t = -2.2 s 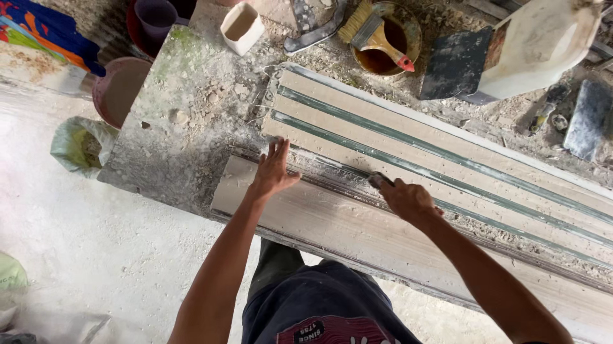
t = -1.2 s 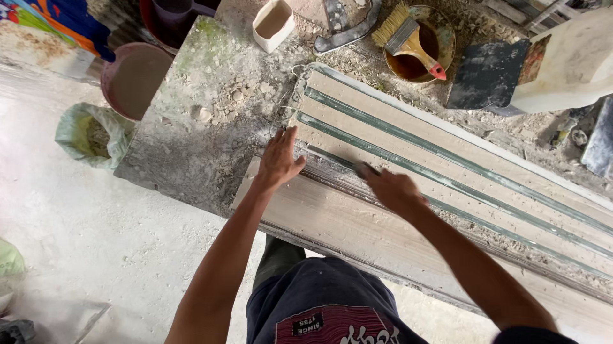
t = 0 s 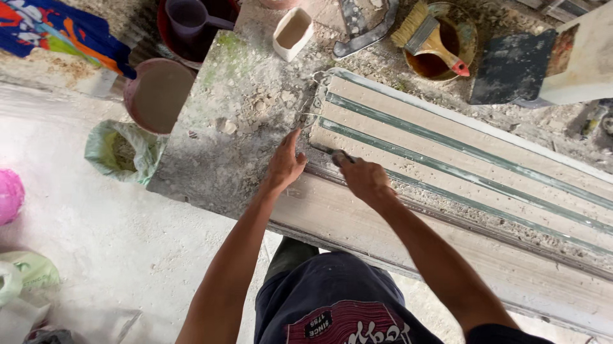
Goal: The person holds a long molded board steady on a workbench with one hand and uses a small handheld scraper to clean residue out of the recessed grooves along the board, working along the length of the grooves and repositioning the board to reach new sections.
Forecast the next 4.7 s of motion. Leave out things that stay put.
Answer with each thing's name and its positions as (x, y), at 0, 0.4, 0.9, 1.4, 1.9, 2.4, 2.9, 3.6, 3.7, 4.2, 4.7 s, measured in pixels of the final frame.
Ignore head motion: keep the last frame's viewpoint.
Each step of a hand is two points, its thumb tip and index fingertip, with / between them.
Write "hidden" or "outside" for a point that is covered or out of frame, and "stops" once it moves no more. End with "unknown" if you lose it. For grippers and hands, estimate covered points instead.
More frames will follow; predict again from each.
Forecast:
small scraper with red handle: (347, 161) (339, 159) (318, 155) (329, 166) (315, 152) (326, 163) (348, 176) (405, 201) (371, 192) (403, 234) (425, 224)
left hand: (301, 155)/(294, 129) (305, 138)/(298, 134) (324, 120)/(314, 128) (326, 128)/(315, 133) (327, 127)/(315, 131) (320, 130)/(310, 139) (316, 135)/(306, 145) (313, 141)/(306, 145) (312, 142)/(306, 146) (297, 143)/(290, 145) (277, 149)/(273, 160)
right hand: (338, 168)/(335, 151) (331, 168)/(332, 154) (319, 165)/(315, 151) (320, 169)/(318, 154) (309, 161)/(310, 152) (329, 168)/(318, 152) (343, 174)/(332, 157) (396, 193)/(402, 187) (366, 185)/(359, 172) (429, 217)/(415, 214) (452, 214)/(444, 215)

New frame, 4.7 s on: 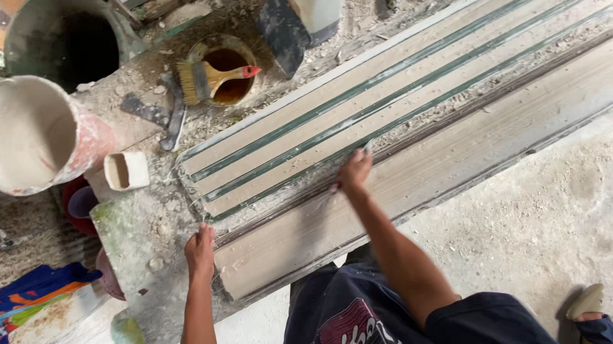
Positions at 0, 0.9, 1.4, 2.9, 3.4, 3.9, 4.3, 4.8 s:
small scraper with red handle: (351, 168) (523, 61) outside outside outside outside outside outside
left hand: (202, 224)/(213, 232) (388, 172)/(377, 170) (447, 203)/(437, 202) outside/(610, 22) outside outside outside outside
right hand: (359, 142)/(356, 147) (534, 34)/(525, 41) outside outside outside outside outside outside

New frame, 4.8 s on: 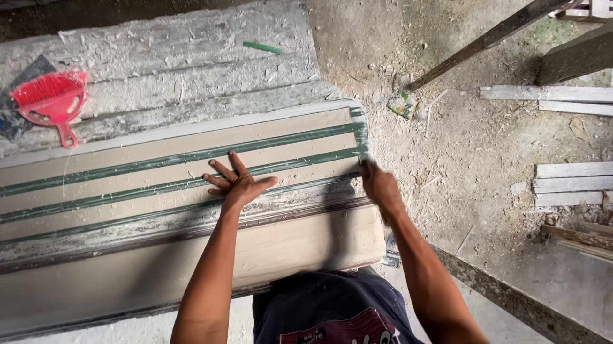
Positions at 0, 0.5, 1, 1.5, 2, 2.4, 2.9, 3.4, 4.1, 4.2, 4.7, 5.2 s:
small scraper with red handle: (370, 177) (369, 151) (359, 143) (360, 122) (364, 119) (371, 125) (376, 139) (389, 152) (374, 117) (378, 115) (345, 100) (367, 109)
left hand: (277, 178)/(232, 155) (277, 182)/(231, 158) (278, 182)/(234, 160) (278, 184)/(232, 159) (280, 182)/(231, 157) (280, 184)/(232, 159) (279, 193)/(233, 161) (278, 187)/(236, 163) (280, 188)/(235, 162) stops
right hand: (363, 162)/(365, 159) (362, 143)/(363, 145) (352, 126)/(353, 127) (351, 113)/(353, 120) (353, 112)/(354, 118) (359, 112)/(357, 118) (361, 115)/(360, 115) (377, 133)/(374, 136) (367, 115)/(363, 101) (372, 118)/(370, 106) (330, 104)/(329, 103) (354, 109)/(345, 102)

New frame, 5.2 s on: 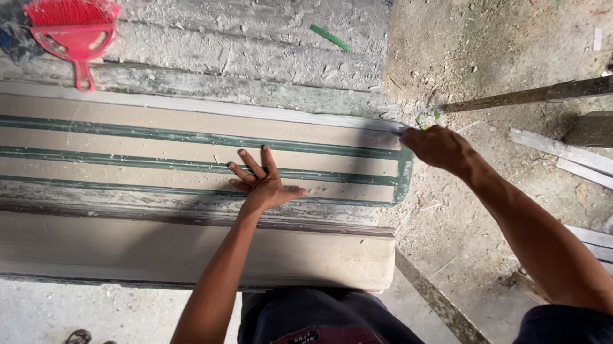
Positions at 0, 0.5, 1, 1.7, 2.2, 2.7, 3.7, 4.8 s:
small scraper with red handle: (418, 140) (409, 131) (400, 134) (397, 127) (363, 115) (351, 115) (347, 120) (369, 129)
left hand: (304, 192)/(262, 152) (302, 192)/(261, 152) (303, 189)/(259, 149) (307, 190)/(262, 148) (307, 187)/(264, 146) (310, 183)/(268, 145) (227, 149)/(158, 129) (233, 148)/(165, 130)
right hand: (405, 136)/(396, 123) (401, 135)/(381, 128) (371, 146)/(366, 131) (371, 134)/(377, 125) (340, 126)/(351, 113) (323, 125)/(328, 115) (322, 124)/(325, 115) (339, 134)/(341, 112)

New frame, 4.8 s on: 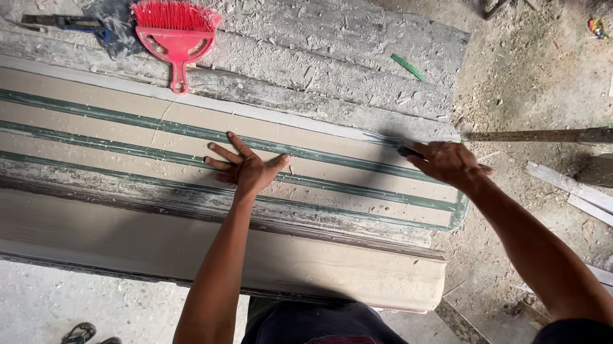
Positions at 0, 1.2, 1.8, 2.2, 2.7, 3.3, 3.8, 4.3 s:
small scraper with red handle: (431, 158) (373, 141) (368, 138) (393, 149) (361, 156) (341, 133) (316, 122) (319, 127)
red plastic hand brush: (176, 36) (176, 36) (176, 36) (176, 36) (182, 41) (202, 19) stops
left hand: (289, 160)/(226, 136) (290, 161)/(226, 137) (306, 172)/(249, 142) (227, 136)/(168, 106) (221, 87)/(182, 74) (197, 137)/(138, 113) (202, 145)/(143, 113) (203, 142)/(140, 110)
right hand: (401, 159)/(401, 137) (350, 148)/(357, 141) (353, 140)/(335, 129) (362, 146)/(364, 132) (343, 149)/(342, 137) (310, 137)/(317, 126) (293, 123)/(297, 119) (293, 131)/(291, 117)

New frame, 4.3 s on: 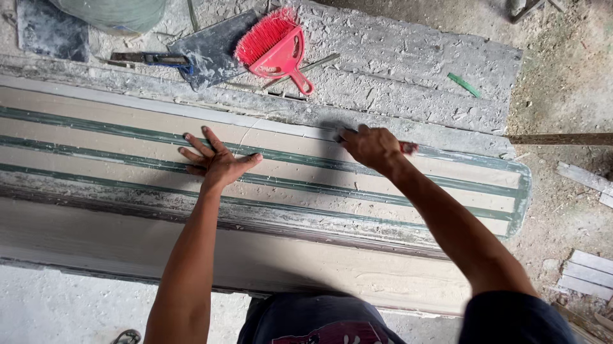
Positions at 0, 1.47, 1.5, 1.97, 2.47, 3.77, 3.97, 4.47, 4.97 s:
small scraper with red handle: (372, 141) (339, 132) (324, 129) (386, 133) (449, 158) (382, 150) (315, 137) (329, 136) (313, 132)
left hand: (260, 158)/(201, 131) (262, 158)/(203, 128) (262, 158)/(202, 128) (262, 159)/(209, 132) (259, 160)/(200, 132) (266, 158)/(208, 129) (274, 160)/(219, 131) (201, 148)/(145, 122) (205, 149)/(151, 123)
right hand: (347, 146)/(343, 132) (312, 136)/(313, 126) (299, 133)/(300, 124) (354, 137)/(351, 131) (427, 149)/(436, 141) (351, 152)/(350, 136) (294, 140)/(298, 126) (307, 140)/(312, 127) (289, 134)/(294, 122)

